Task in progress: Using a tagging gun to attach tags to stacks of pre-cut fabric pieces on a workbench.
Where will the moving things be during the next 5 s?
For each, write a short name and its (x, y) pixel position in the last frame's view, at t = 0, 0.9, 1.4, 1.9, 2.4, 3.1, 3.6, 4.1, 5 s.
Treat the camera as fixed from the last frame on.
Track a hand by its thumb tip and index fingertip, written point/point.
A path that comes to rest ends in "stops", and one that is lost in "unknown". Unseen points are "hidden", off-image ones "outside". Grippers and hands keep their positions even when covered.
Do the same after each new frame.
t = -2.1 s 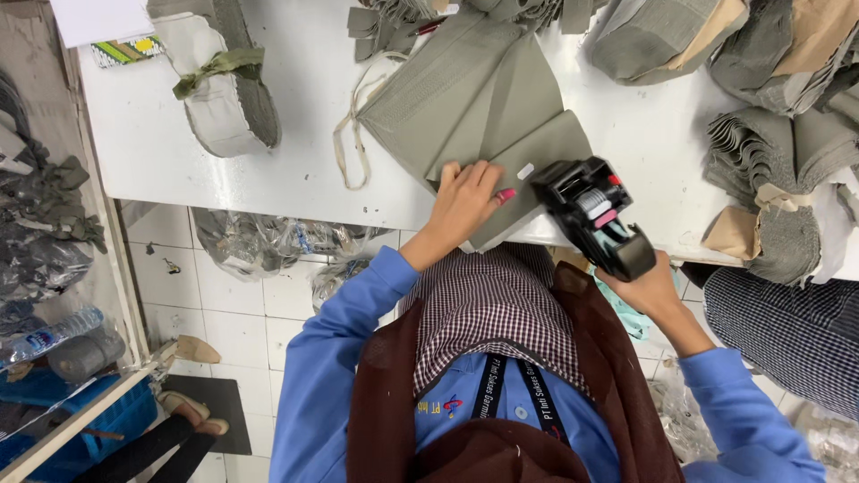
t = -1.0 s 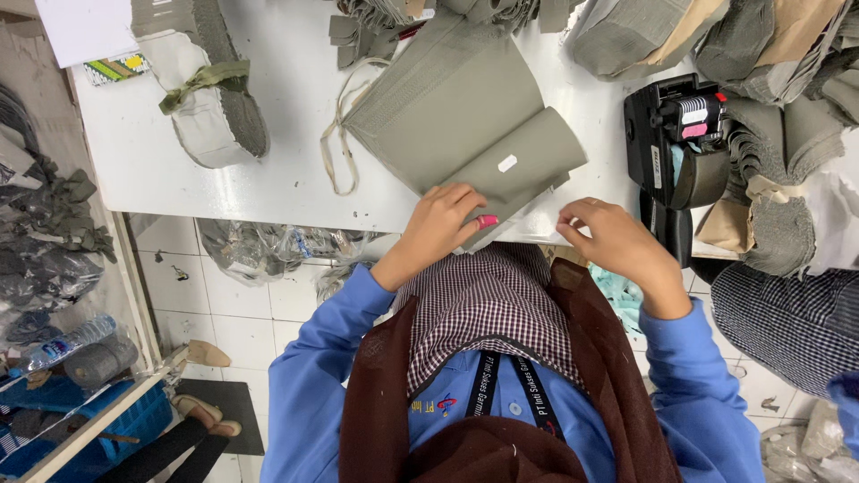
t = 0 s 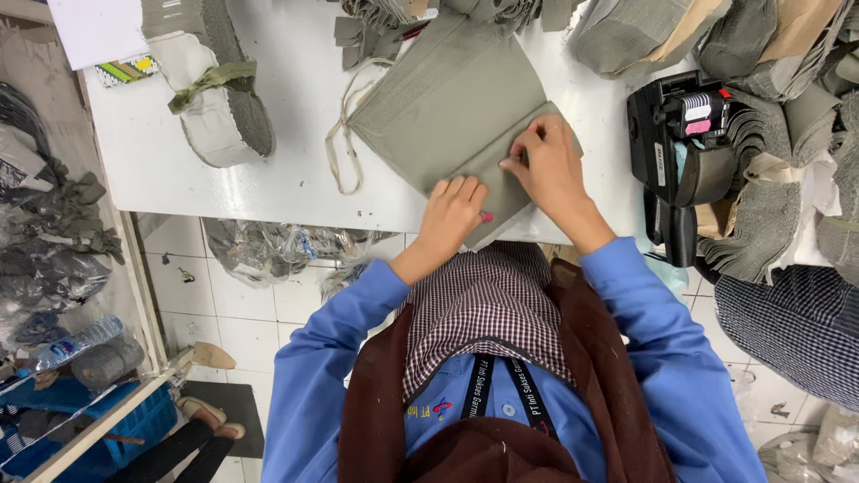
black tagging gun: (678, 153) (647, 207) (570, 224) (582, 231) (594, 215) (569, 215) (604, 234) (571, 214) (666, 169)
stack of wide olive fabric panels with white paper cover: (464, 129) (466, 130) (461, 131) (464, 131) (463, 132) (463, 133) (461, 131) (461, 125) (467, 149)
left hand: (482, 207)/(483, 193) (492, 214)/(491, 169) (485, 204)/(486, 203) (463, 173)/(464, 171) (487, 201)/(485, 197) (486, 200)/(486, 207) (475, 187)/(484, 188) (493, 219)/(497, 200) (460, 147)/(404, 81)
right hand: (510, 170)/(523, 163) (634, 268)/(646, 265) (584, 274)/(606, 276) (583, 271)/(608, 281) (587, 265)/(613, 276) (578, 266)/(609, 277) (610, 282)/(627, 279) (592, 263)/(616, 268) (499, 144)/(536, 77)

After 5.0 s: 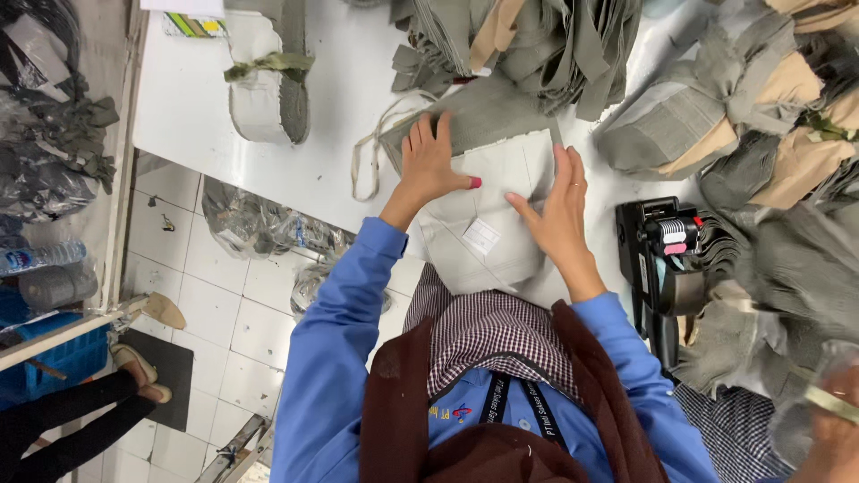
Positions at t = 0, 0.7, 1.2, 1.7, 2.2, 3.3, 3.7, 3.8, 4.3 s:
stack of wide olive fabric panels with white paper cover: (483, 195) (463, 182) (436, 179) (426, 166) (429, 170) (429, 170) (429, 170) (430, 170) (422, 166)
red pen: (465, 83) (465, 83) (465, 83) (467, 80) (498, 120) (499, 218) (562, 165) stops
left hand: (477, 191)/(445, 119) (451, 163)/(458, 132) (429, 124)/(450, 125) (410, 173)/(428, 142) (421, 233)/(438, 165) (420, 231)/(438, 166) (424, 232)/(435, 166) (423, 232)/(430, 166) (390, 203)/(405, 156)
right hand: (514, 201)/(562, 154) (476, 172)/(549, 112) (473, 218)/(495, 200) (495, 102)/(490, 93) (487, 129)/(500, 85) (469, 195)/(468, 194) (496, 190)/(525, 197) (464, 188)/(504, 194) (434, 203)/(466, 186)

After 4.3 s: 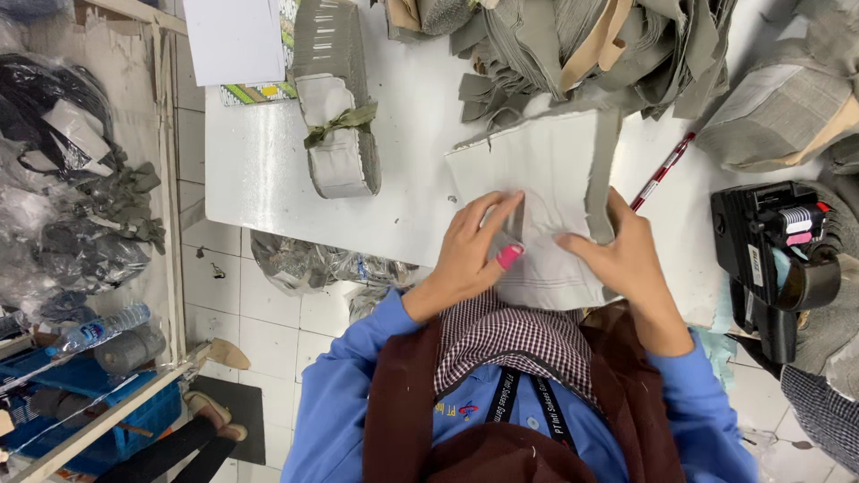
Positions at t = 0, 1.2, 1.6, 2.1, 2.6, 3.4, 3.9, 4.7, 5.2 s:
stack of wide olive fabric panels with white paper cover: (540, 208) (520, 184) (555, 186) (569, 224) (691, 265) (490, 170) (496, 174) (520, 171) (536, 171)
cream fabric tie string: (508, 118) (508, 118) (508, 118) (508, 118) (520, 144) (451, 212) (412, 215) (532, 169) (558, 177)
left hand: (514, 253)/(518, 199) (482, 195)/(473, 190) (540, 181)/(509, 154) (588, 244)/(559, 181) (528, 220)/(531, 212) (439, 197)/(448, 211) (382, 217)/(400, 211) (537, 200)/(551, 187) (553, 191)/(555, 195)
right hand: (554, 243)/(583, 218) (475, 238)/(514, 200) (551, 205)/(566, 173) (563, 276)/(603, 213) (678, 307)/(694, 264) (486, 185)/(541, 131) (559, 159)/(544, 140) (592, 195)/(563, 174) (590, 189)/(585, 163)

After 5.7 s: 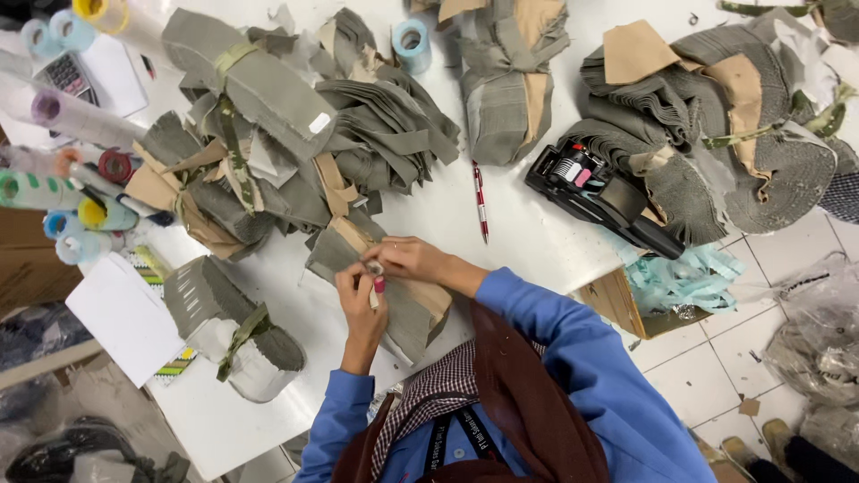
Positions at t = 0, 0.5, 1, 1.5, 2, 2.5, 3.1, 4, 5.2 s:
stack of wide olive fabric panels with white paper cover: (380, 284) (380, 284) (362, 290) (351, 304) (355, 305) (377, 294) outside hidden hidden
cream fabric tie string: (374, 275) (387, 257) (380, 264) (350, 330) (362, 315) (389, 293) outside hidden hidden
tied bundle of narrow olive fabric strips with brown paper: (651, 164) (651, 164) (651, 164) (651, 164) (651, 164) (651, 164) (651, 164) (651, 164) (672, 136)
left hand: (386, 279)/(382, 288) (384, 285)/(384, 290) (384, 299)/(382, 308) (363, 297)/(372, 292) (377, 318)/(369, 314) (375, 320)/(366, 302) (545, 220)/(549, 173) (535, 190)/(544, 180) (692, 146)/(697, 104)
right hand: (373, 275)/(382, 264) (384, 224)/(403, 235) (392, 197)/(412, 206) (369, 308)/(358, 300) (368, 303)/(370, 309) (407, 267)/(416, 256) outside/(792, 49) outside (717, 187)/(741, 119)

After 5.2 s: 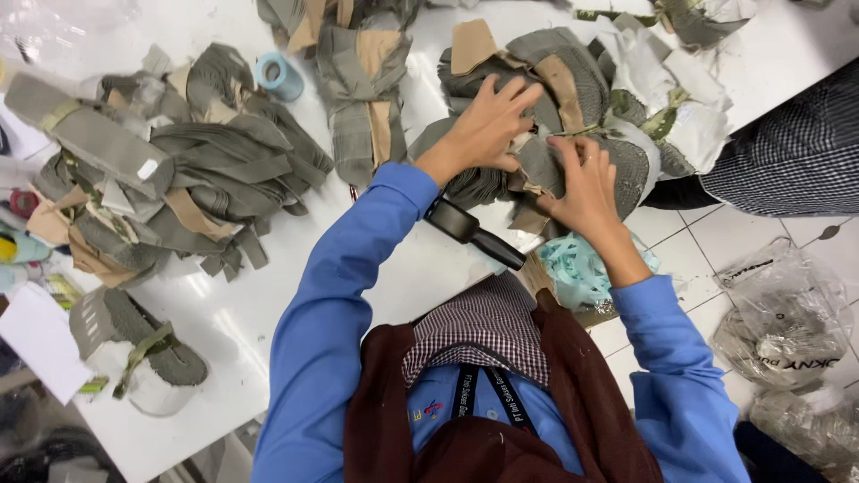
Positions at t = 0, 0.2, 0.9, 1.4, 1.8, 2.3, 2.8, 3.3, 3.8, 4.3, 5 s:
black tagging gun: (459, 224) (459, 224) (459, 224) (459, 224) (459, 224) (459, 224) (459, 224) (459, 224) (459, 224) (441, 212) (449, 264)
tied bundle of narrow olive fabric strips with brown paper: (503, 161) (525, 153) (500, 165) (508, 161) (347, 92) (256, 332) (284, 304) (297, 304) (261, 293) stops
left hand: (519, 171)/(517, 132) (519, 168)/(524, 135) (491, 177)/(526, 156) (492, 129)/(508, 96) (320, 133)/(324, 138) (185, 326)/(168, 304) (271, 310)/(260, 292) (244, 342)/(234, 315) (257, 309)/(243, 291) (393, 220)/(412, 232) (411, 304)/(416, 300)
right hand: (541, 209)/(552, 146) (528, 208)/(555, 159) outside outside (434, 181)/outside (276, 378)/(260, 300) (338, 327)/(303, 280) (350, 325)/(331, 299) (344, 296)/(349, 275) (388, 179)/(388, 179) (453, 296)/(448, 263)

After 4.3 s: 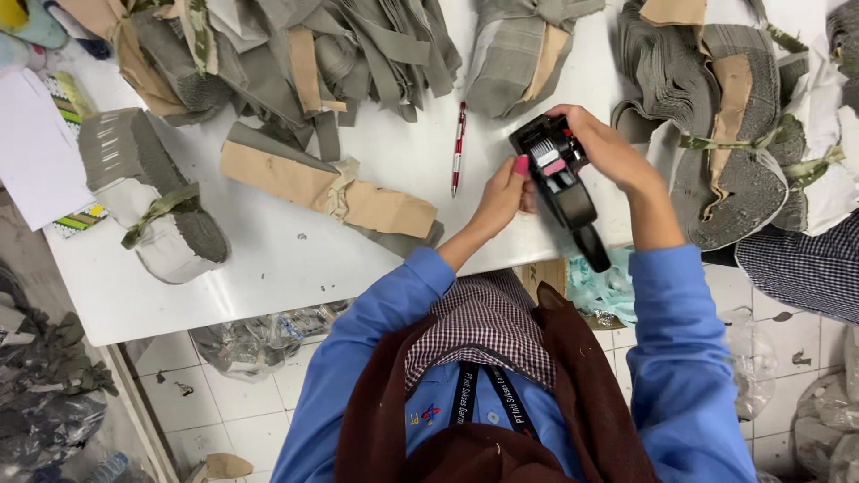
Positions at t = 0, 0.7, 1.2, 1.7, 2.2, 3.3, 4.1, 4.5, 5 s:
black tagging gun: (558, 177) (553, 233) (556, 230) (555, 230) (557, 227) (559, 198) (507, 288) (496, 284) (495, 282)
left hand: (525, 166)/(533, 187) (540, 263)/(537, 260) (541, 257)/(545, 253) (539, 260)/(541, 255) (542, 257)/(536, 243) (326, 166)/(313, 144) (398, 237)/(409, 225) (400, 266)/(401, 257) (400, 253)/(413, 245)
right hand: (573, 121)/(550, 120) (582, 269)/(602, 235) (585, 265)/(606, 232) (585, 265)/(605, 231) (584, 263)/(605, 229) (538, 257)/(546, 240) (508, 325)/(522, 323) (493, 324)/(506, 309) (493, 317)/(502, 311)

